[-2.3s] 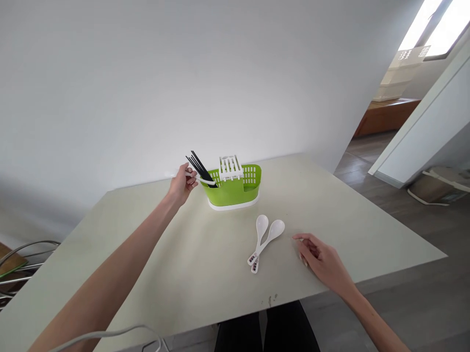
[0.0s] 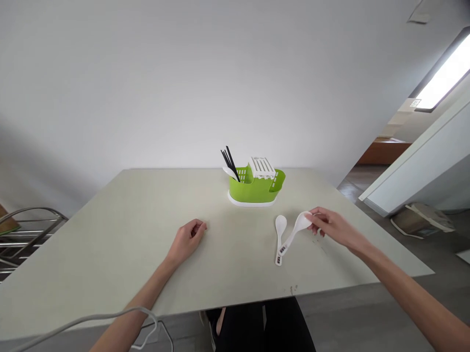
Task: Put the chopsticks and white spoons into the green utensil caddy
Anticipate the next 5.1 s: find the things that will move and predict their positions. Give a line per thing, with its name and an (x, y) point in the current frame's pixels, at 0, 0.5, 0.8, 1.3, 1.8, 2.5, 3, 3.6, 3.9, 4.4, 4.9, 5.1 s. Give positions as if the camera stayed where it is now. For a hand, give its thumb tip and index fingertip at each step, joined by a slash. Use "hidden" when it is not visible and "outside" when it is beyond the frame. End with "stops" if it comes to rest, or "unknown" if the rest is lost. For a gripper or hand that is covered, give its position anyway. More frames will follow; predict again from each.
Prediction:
white spoon: (295, 231) (254, 160) (242, 172) hidden hidden (233, 173) stops
white spoon: (279, 239) (279, 239) (279, 239) (279, 239) (279, 239) (277, 237) (266, 209) (246, 172) (246, 181) (284, 170) stops
right hand: (304, 213)/(307, 221) (266, 146)/(270, 149) (252, 168)/(246, 168) (234, 175)/(231, 174) (234, 180)/(236, 177) (282, 221)/(280, 218) (271, 189)/(273, 193) (251, 168)/(248, 169) (250, 181)/(244, 183) (258, 191)/(249, 179) (272, 200)/(273, 183) (269, 205)/(269, 190)

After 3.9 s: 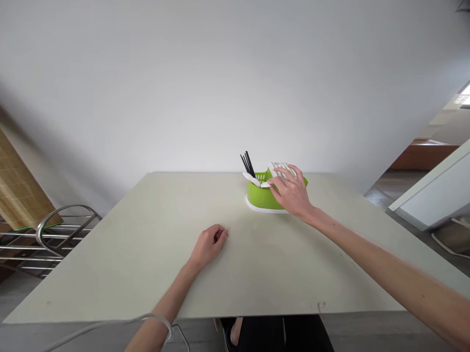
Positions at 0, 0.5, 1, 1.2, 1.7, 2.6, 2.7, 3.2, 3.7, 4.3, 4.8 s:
green utensil caddy: (269, 195) (269, 195) (269, 195) (278, 190) (283, 188) (318, 179) stops
white spoon: (266, 185) (309, 173) stops
left hand: (227, 231)/(224, 240) (227, 230)/(224, 239) (230, 228)/(225, 236) (230, 227)/(225, 236) (228, 226)/(223, 235) (228, 225)/(225, 235) (228, 225)/(225, 234) (225, 220)/(222, 230) (216, 210)/(211, 220) stops
right hand: (274, 185)/(267, 188) (283, 196)/(273, 184) (296, 206)/(298, 188) (292, 211)/(291, 195) (297, 207)/(296, 192) (323, 203)/(337, 188) (322, 208)/(337, 195) (320, 215)/(324, 209) stops

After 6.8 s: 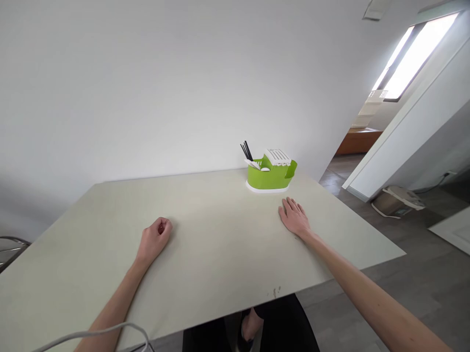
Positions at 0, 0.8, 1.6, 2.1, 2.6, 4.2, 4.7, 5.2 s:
green utensil caddy: (270, 174) (269, 176) (258, 180) (237, 192) (228, 198) stops
bunch of black chopsticks: (248, 154) (248, 154) (248, 154) (248, 154) (194, 176) (108, 247) (98, 273) (106, 275)
left hand: (170, 225)/(168, 231) (174, 226)/(170, 232) (176, 226)/(171, 233) (175, 220)/(172, 228) (197, 164)/(194, 172) (118, 203)/(118, 207) (127, 227)/(121, 217) (129, 221)/(127, 216)
right hand: (281, 209)/(283, 201) (284, 198)/(290, 180) (268, 200)/(274, 182) (250, 217)/(252, 193) (247, 226)/(244, 200) (269, 234)/(263, 219) stops

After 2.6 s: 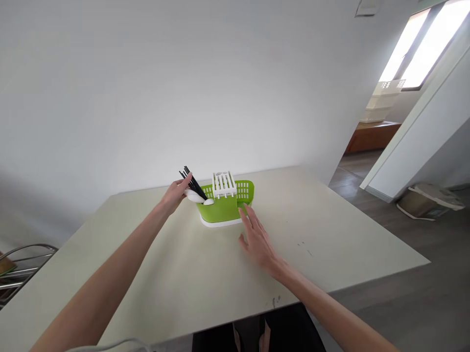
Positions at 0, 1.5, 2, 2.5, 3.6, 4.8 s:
bunch of black chopsticks: (195, 185) (115, 254) (107, 278) (115, 277) stops
white spoon: (195, 198) (195, 198) (195, 198) (195, 198) hidden (185, 177)
white spoon: (198, 196) (198, 196) (198, 196) (198, 196) hidden (186, 174)
white spoon: (209, 201) (209, 201) (209, 201) (209, 201) (213, 199) (187, 183)
left hand: (194, 174)/(193, 181) (127, 213)/(127, 217) (135, 234)/(131, 225) (137, 229)/(136, 224) (213, 200)/(211, 199) (163, 156)/(170, 169)
right hand: (245, 233)/(241, 207) (269, 240)/(264, 224) (268, 242)/(263, 226) (268, 242)/(262, 227) stops

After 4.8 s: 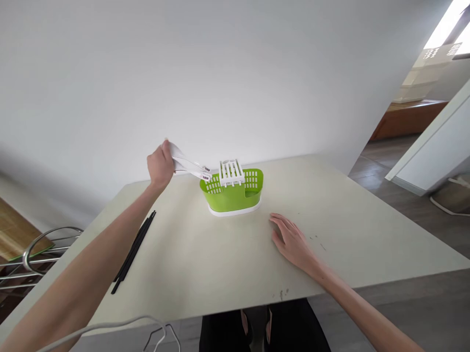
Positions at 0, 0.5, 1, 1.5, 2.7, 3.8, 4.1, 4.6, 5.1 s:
green utensil caddy: (232, 193) (232, 193) (232, 193) (232, 193) (190, 183) (161, 193) stops
white spoon: (187, 164) (156, 226) (156, 245) (146, 249) stops
white spoon: (189, 161) (160, 222) (165, 238) (171, 235) stops
white spoon: (188, 170) (157, 228) (158, 245) (157, 249) stops
left hand: (165, 143)/(174, 157) (157, 203)/(150, 220) (169, 216)/(162, 229) (172, 213)/(161, 223) (182, 175)/(185, 164) (217, 263)/(221, 245) (220, 261)/(218, 241) (221, 262)/(219, 243) (221, 261)/(219, 244)
right hand: (275, 231)/(267, 220) (276, 234)/(269, 223) (275, 235)/(269, 224) (275, 235)/(269, 224) (273, 233)/(267, 223) (272, 238)/(264, 228) (271, 239)/(263, 228) (270, 249)/(262, 232) (271, 253)/(265, 234)

